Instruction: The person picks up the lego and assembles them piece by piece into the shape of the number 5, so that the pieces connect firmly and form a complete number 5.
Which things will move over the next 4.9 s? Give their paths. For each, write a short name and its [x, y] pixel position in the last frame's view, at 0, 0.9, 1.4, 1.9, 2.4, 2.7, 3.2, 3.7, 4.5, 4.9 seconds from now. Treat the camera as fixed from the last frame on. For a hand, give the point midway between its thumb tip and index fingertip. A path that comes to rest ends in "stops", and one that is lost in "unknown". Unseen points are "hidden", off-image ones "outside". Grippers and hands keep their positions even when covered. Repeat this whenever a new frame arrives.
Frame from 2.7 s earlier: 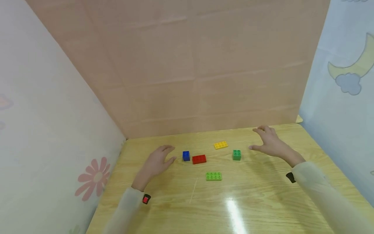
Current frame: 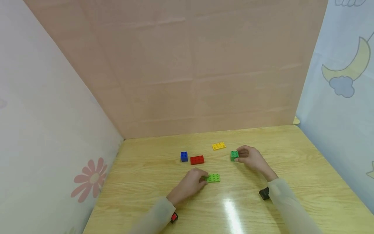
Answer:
dark green square lego brick: [234, 156] [235, 156] [233, 156] [232, 157] [230, 160] [228, 162] [222, 168] [219, 170] [216, 175] [216, 175]
right hand: [240, 157] [240, 157] [239, 157] [237, 158] [235, 160] [233, 164] [228, 170] [224, 173] [221, 179] [222, 179]

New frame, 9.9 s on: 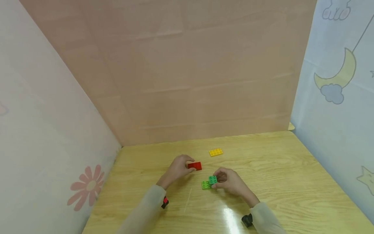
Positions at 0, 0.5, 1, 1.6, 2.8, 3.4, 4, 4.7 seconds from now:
red flat lego plate: [195, 166] [195, 166] [196, 165] [198, 161] [205, 171] [209, 178] stops
left hand: [198, 168] [198, 169] [199, 168] [201, 164] [207, 173] [212, 181] stops

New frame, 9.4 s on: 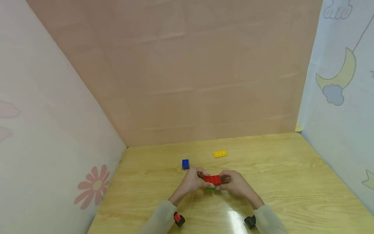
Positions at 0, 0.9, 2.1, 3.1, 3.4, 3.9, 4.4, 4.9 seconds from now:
left hand: [215, 185] [216, 184] [213, 178] [187, 167] [186, 164] [189, 162] [189, 163] [190, 165]

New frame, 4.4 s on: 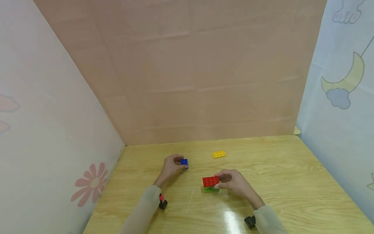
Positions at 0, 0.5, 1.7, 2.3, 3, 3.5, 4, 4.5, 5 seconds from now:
blue square lego brick: [184, 163] [184, 163] [190, 163] [197, 166] [204, 173] [206, 177] stops
left hand: [188, 163] [189, 165] [195, 165] [202, 168] [209, 176] [212, 180] stops

